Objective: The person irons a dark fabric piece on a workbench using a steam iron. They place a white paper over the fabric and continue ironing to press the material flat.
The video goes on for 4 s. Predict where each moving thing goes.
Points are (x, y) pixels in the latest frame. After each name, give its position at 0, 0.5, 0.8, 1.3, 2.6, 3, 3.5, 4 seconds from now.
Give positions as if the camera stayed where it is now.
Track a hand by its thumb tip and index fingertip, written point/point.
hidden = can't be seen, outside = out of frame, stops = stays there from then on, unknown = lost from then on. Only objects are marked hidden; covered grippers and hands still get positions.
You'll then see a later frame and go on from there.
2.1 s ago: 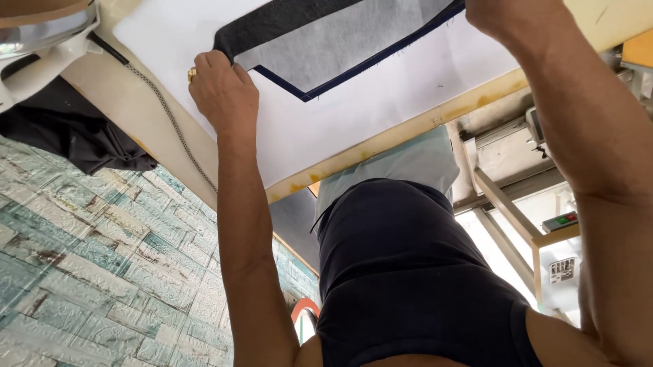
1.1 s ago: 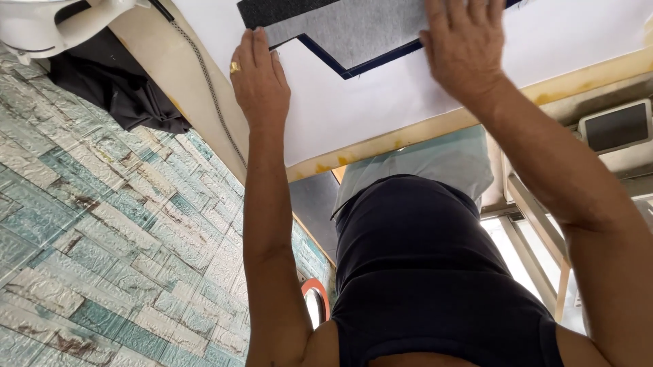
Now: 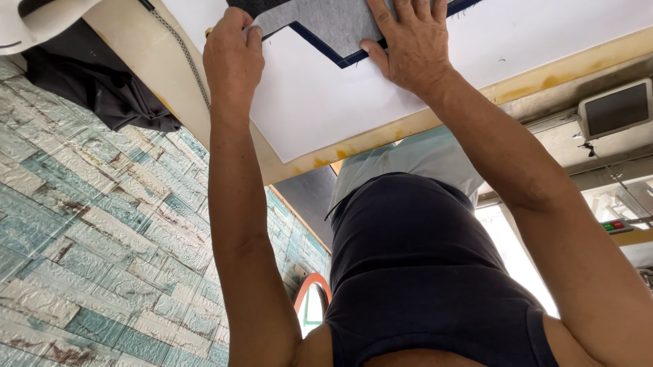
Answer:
chrome iron with white handle: (29, 16) (29, 16) (29, 16) (29, 16) (29, 16) (29, 16) (29, 16) outside
light gray tapered interfacing piece: (347, 24) (339, 24) (333, 21) (328, 22) (361, 15) (340, 9) outside outside
left hand: (253, 29)/(251, 29) (245, 26)/(246, 31) (247, 21)/(245, 31) (246, 24)/(244, 33) (245, 28)/(240, 38) (244, 29)/(242, 38) (108, 37)/(83, 40) outside
right hand: (355, 38)/outside (354, 42)/outside (341, 41)/outside (336, 40)/outside (298, 49)/(287, 15) (289, 49)/(273, 19) (296, 38)/(273, 23) (298, 44)/(275, 24)

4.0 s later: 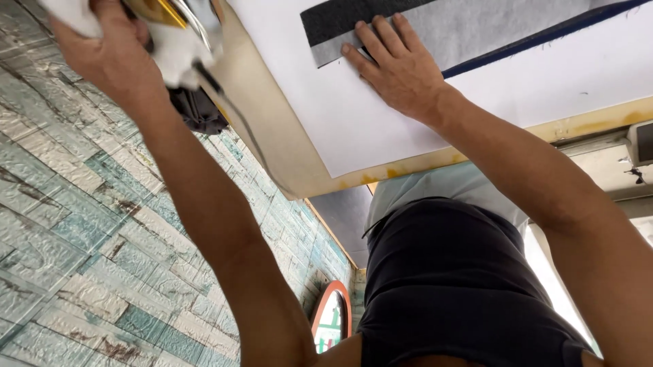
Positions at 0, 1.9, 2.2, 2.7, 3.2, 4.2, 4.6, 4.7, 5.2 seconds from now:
chrome iron with white handle: (158, 29) (308, 68) (306, 68) (305, 71) (295, 69) (345, 63) (352, 63) stops
left hand: outside (272, 93)/(261, 88) (274, 92)/(262, 83) (274, 91)/(261, 84) (268, 91)/(253, 85) (314, 88)/(299, 69) (297, 82)/(279, 73) (296, 78)/(281, 67) (297, 81)/(268, 82)
right hand: (364, 66)/(345, 47) (406, 63)/(409, 18) (410, 66)/(408, 23) (423, 58)/(427, 15) (381, 70)/(380, 28) (417, 38)/(411, 5) (457, 43)/outside (492, 34)/outside (523, 32)/outside

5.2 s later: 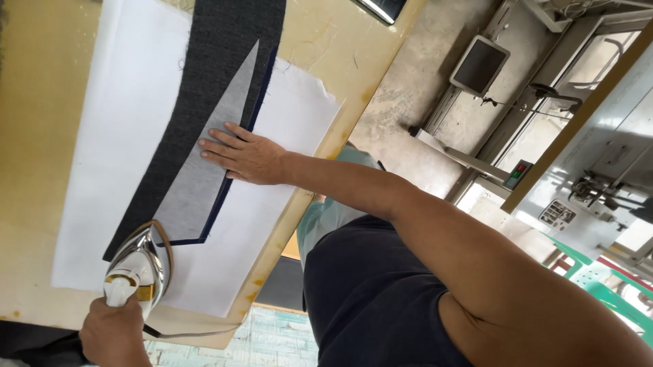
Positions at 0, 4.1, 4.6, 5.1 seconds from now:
right hand: (224, 176)/(200, 153) (233, 169)/(205, 147) (231, 166)/(206, 147) (376, 18)/outside

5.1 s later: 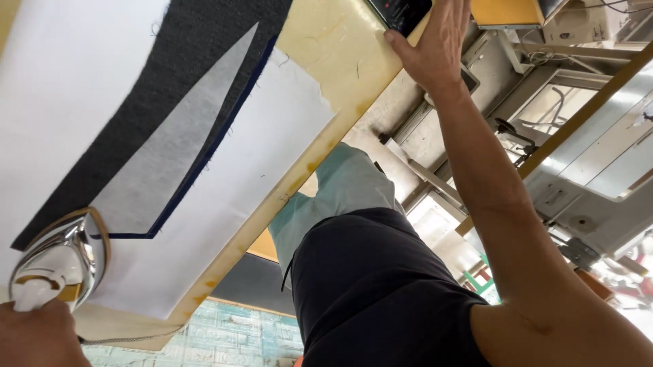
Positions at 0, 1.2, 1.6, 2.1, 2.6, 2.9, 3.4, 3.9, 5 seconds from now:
left hand: (49, 320)/(50, 322) (42, 315)/(34, 318) (44, 316)/(36, 318) (40, 310)/(26, 315) (42, 307)/(24, 312) (44, 295)/(25, 306) (48, 298)/(28, 307) (49, 303)/(39, 322) (44, 300)/(32, 312)
right hand: (384, 31)/outside (221, 148)/(202, 115) (225, 142)/(204, 110) (224, 141)/(204, 112) (222, 139)/(202, 111) (221, 139)/(203, 114) (207, 146)/(188, 114) (208, 143)/(189, 112) (391, 73)/(397, 54)

